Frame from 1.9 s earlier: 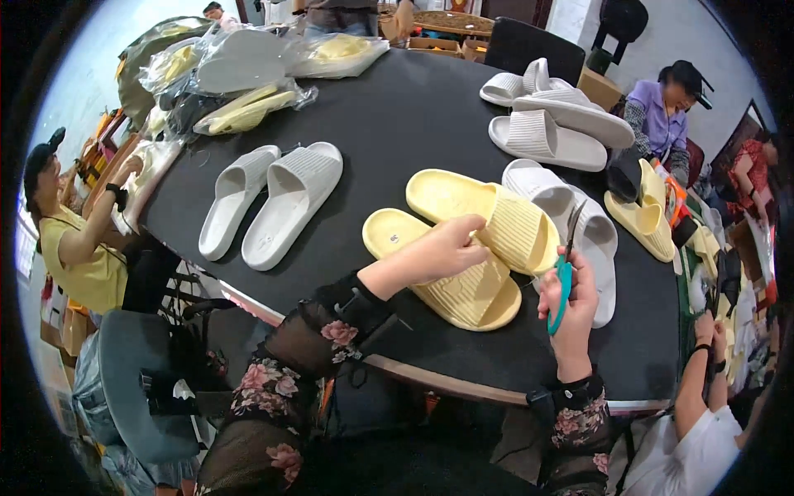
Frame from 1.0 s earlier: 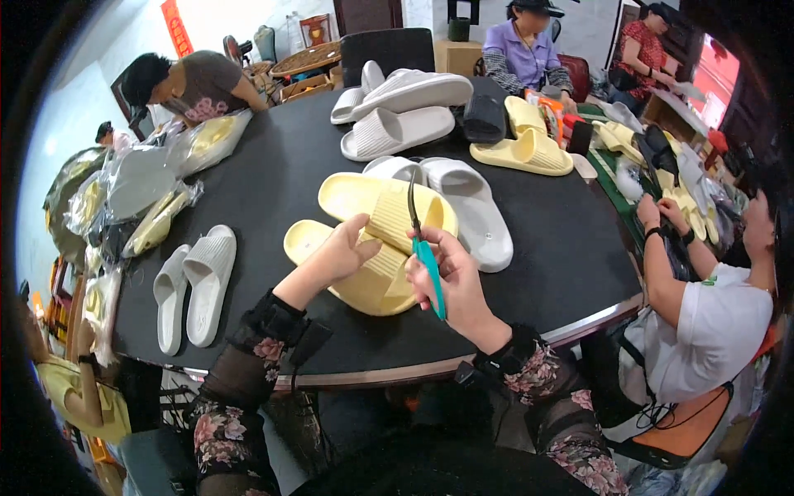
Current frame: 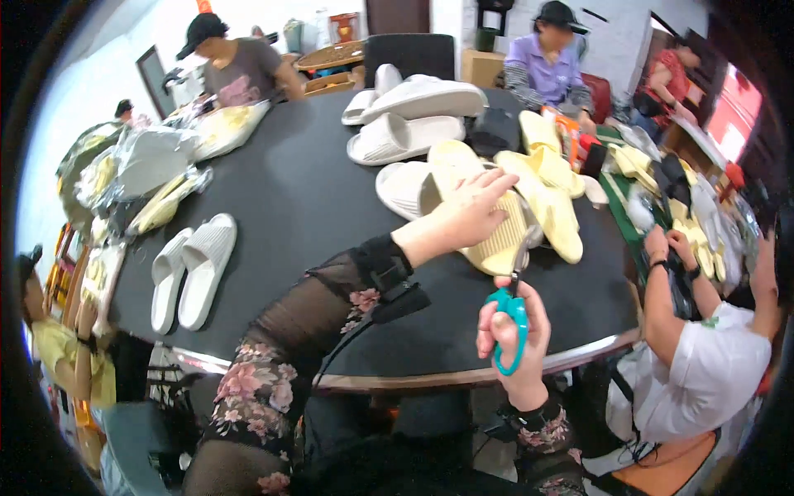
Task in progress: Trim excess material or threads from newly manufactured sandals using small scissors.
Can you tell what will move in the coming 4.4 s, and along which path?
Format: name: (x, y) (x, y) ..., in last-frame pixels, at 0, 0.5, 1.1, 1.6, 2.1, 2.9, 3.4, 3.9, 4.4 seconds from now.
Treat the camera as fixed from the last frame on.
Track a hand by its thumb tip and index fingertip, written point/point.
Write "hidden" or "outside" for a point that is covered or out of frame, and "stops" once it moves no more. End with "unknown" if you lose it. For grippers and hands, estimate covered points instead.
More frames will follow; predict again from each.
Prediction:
teal-handled scissors: (511, 310) (470, 306) (373, 319) (381, 303) (438, 262) (366, 266) (355, 287) (358, 286) (361, 284)
pair of light grey sandals: (192, 272) (192, 272) (197, 270) (241, 263) (364, 275) (352, 264) stops
left hand: (499, 214)/(513, 178) (226, 226)/(220, 211) (192, 260)/(194, 259) (267, 219)/(271, 224) (351, 221)/(354, 220) (293, 241)/(296, 236) (296, 245)/(298, 239) (284, 243)/(290, 221) (285, 246)/(291, 226)
right hand: (492, 314)/(499, 279) (451, 315)/(456, 276) (362, 339)/(357, 298) (371, 324)/(367, 280) (420, 279)/(421, 238) (364, 277)/(351, 269) (351, 295)/(342, 296) unknown

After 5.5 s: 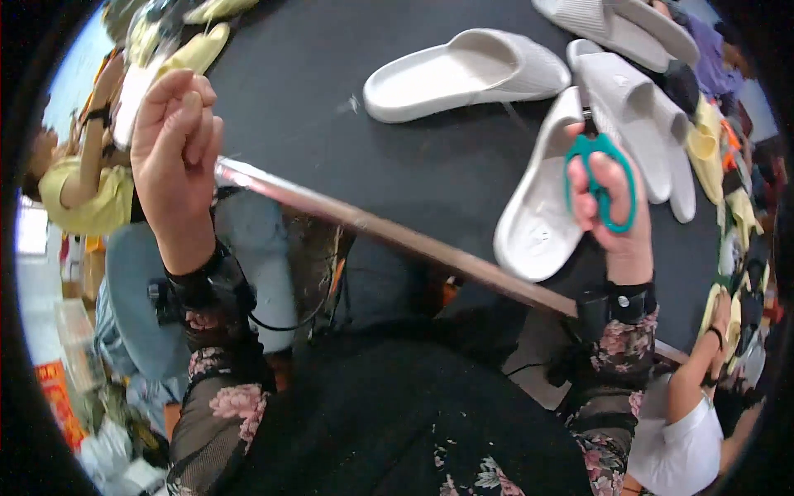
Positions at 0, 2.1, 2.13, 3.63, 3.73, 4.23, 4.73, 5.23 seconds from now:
teal-handled scissors: (594, 155) (631, 137) (628, 136) (540, 309) (522, 316) (501, 306) (504, 298) (541, 284)
pair of light grey sandals: (509, 124) (502, 105) (499, 104) (440, 150) (437, 153) (433, 156) (440, 162) (441, 174)
left hand: (190, 105)/(194, 69) (488, 77)/(486, 74) (484, 74)/(485, 72) (405, 174)/(398, 124) (403, 181)/(396, 127) (405, 199)/(390, 138) (417, 214)/(401, 148) (421, 230)/(420, 168)
right hand: (596, 147)/(571, 131) (626, 135)/(620, 115) (625, 135)/(619, 115) (512, 323)/(543, 273) (498, 330)/(529, 283) (489, 321)/(515, 279) (490, 311)/(518, 269) (521, 299)/(557, 255)

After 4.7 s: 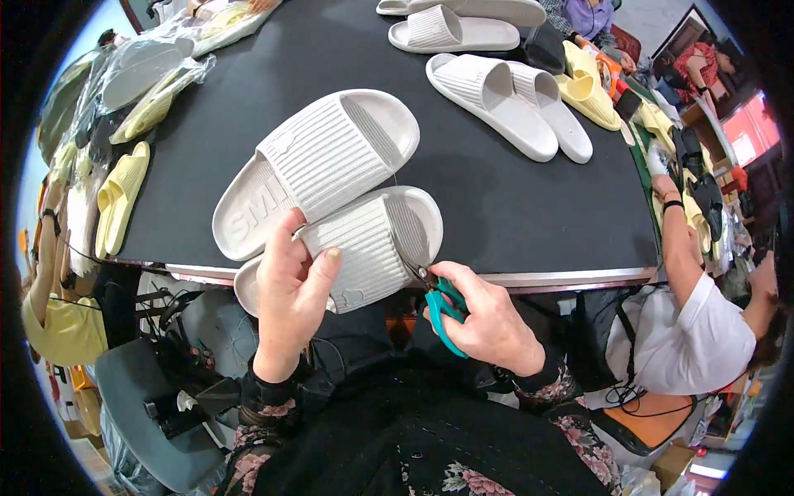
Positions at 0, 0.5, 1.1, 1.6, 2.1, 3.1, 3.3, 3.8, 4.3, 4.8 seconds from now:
teal-handled scissors: (437, 295) (458, 269) (455, 249) (458, 243) (467, 236) (482, 236) (505, 239) (538, 243) (562, 255) (570, 247)
pair of light grey sandals: (333, 205) (339, 213) (345, 223) (349, 227) (353, 228) (365, 227) (386, 222) (446, 181) (543, 118) (565, 115)
left hand: (331, 252)/(304, 206) (340, 264)/(323, 216) (347, 284)/(338, 238) (352, 288)/(348, 241) (353, 289)/(351, 245) (341, 275)/(339, 227) (356, 268)/(357, 222) (432, 208)/(422, 169) (547, 138)/(533, 106) (533, 135)/(539, 97)
right hand: (431, 312)/(438, 266) (448, 289)/(461, 239) (449, 270)/(463, 225) (449, 259)/(464, 219) (456, 252)/(470, 208) (464, 249)/(483, 209) (487, 250)/(507, 213) (520, 251)/(542, 219) (538, 259)/(565, 235) (550, 254)/(574, 224)

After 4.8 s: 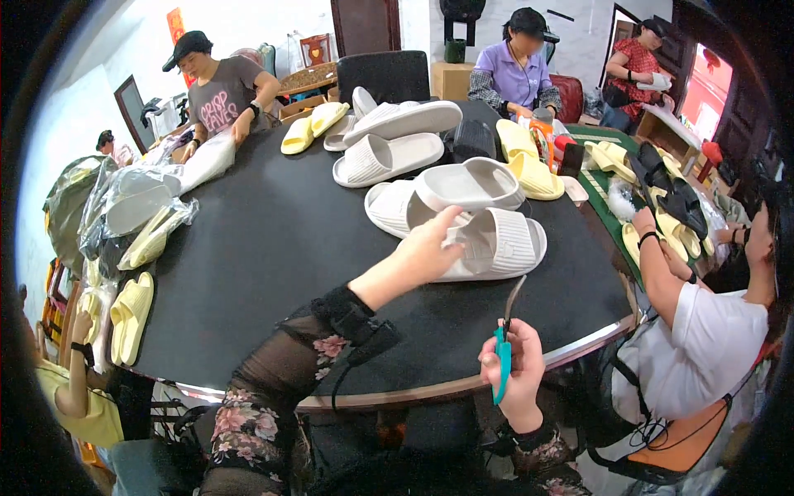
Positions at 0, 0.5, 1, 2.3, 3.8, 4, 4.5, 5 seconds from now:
teal-handled scissors: (504, 343) (456, 315) (382, 277) (404, 270) (473, 276) (456, 284) (381, 301) (390, 303)
pair of yellow sandals: (131, 316) (131, 316) (131, 316) (170, 309) (174, 317) (178, 313) (259, 315) (259, 320)
left hand: (458, 247)/(458, 208) (372, 287)/(379, 262) (325, 297)/(331, 278) (243, 302)/(244, 291) (155, 311)/(155, 318) (164, 296)/(168, 305) (230, 282)/(239, 288) (194, 381)/(188, 365)
right hand: (484, 355)/(503, 322) (439, 332)/(442, 290) (363, 292)/(373, 252) (391, 281)/(392, 253) (468, 309)/(463, 255) (449, 315)/(446, 263) (375, 331)/(371, 284) (387, 321)/(378, 292)

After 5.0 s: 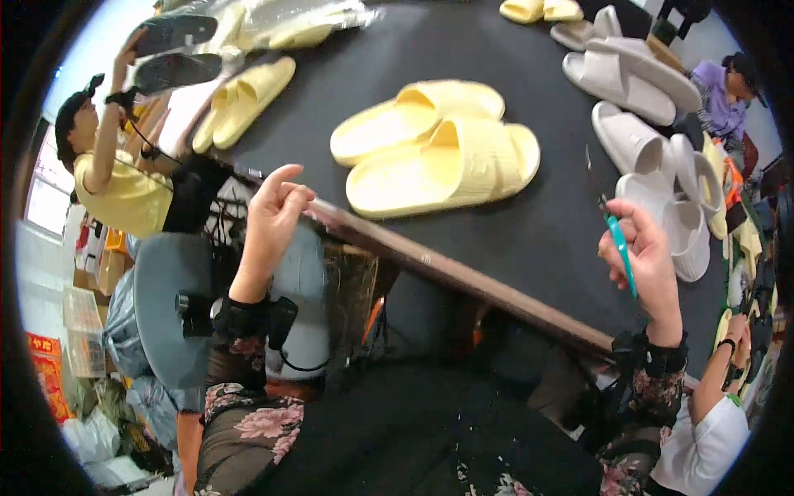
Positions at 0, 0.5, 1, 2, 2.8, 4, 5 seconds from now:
teal-handled scissors: (614, 228) (612, 238) (604, 240) (602, 236) (604, 227) (529, 123) (601, 168)
pair of yellow sandals: (437, 149) (437, 149) (437, 149) (437, 149) (437, 149) (432, 149) (485, 146)
left hand: (303, 189)/(301, 168) (328, 360)/(325, 365) (331, 394)/(336, 401) (322, 372)/(327, 382) (323, 285)/(328, 298) (291, 299)/(294, 309) (508, 150)/(512, 132)
right hand: (604, 244)/(605, 208) (600, 249)/(601, 218) (598, 250)/(594, 218) (595, 250)/(595, 211) (602, 248)/(605, 214) (523, 129)/(519, 119) (594, 182)/(590, 159)

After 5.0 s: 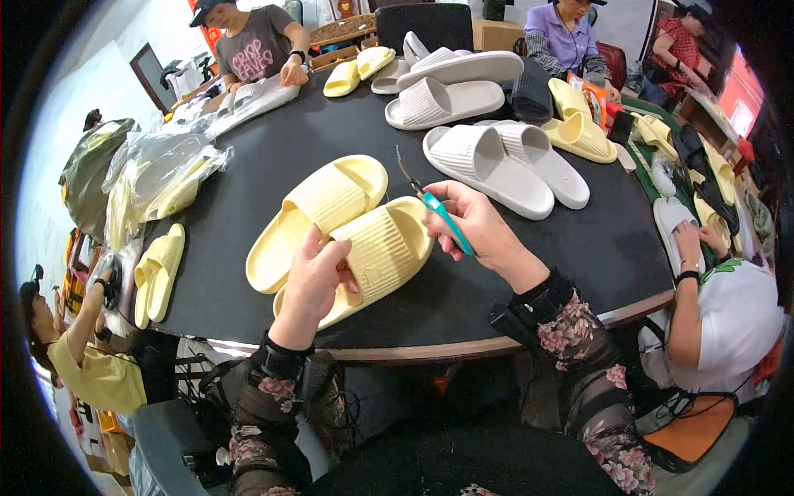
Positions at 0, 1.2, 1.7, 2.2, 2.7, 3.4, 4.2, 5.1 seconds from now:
teal-handled scissors: (432, 202) (426, 245) (430, 240) (432, 237) (439, 222) (447, 212) (456, 207) (461, 203)
pair of yellow sandals: (340, 238) (336, 190) (346, 192) (352, 199) (352, 193) (359, 189) (362, 189) (353, 192)
left hand: (346, 239)/(349, 219) (327, 202)/(318, 164) (345, 210)/(332, 169) (353, 215)/(346, 173) (362, 220)/(361, 182) (367, 231)/(370, 186) (370, 236)/(375, 195) (365, 226)/(363, 184)
right hand: (425, 221)/(423, 199) (425, 258)/(427, 229) (420, 254)/(429, 226) (425, 247)/(434, 221) (432, 236)/(442, 204) (438, 226)/(448, 193) (443, 219)/(454, 191) (446, 216)/(456, 189)

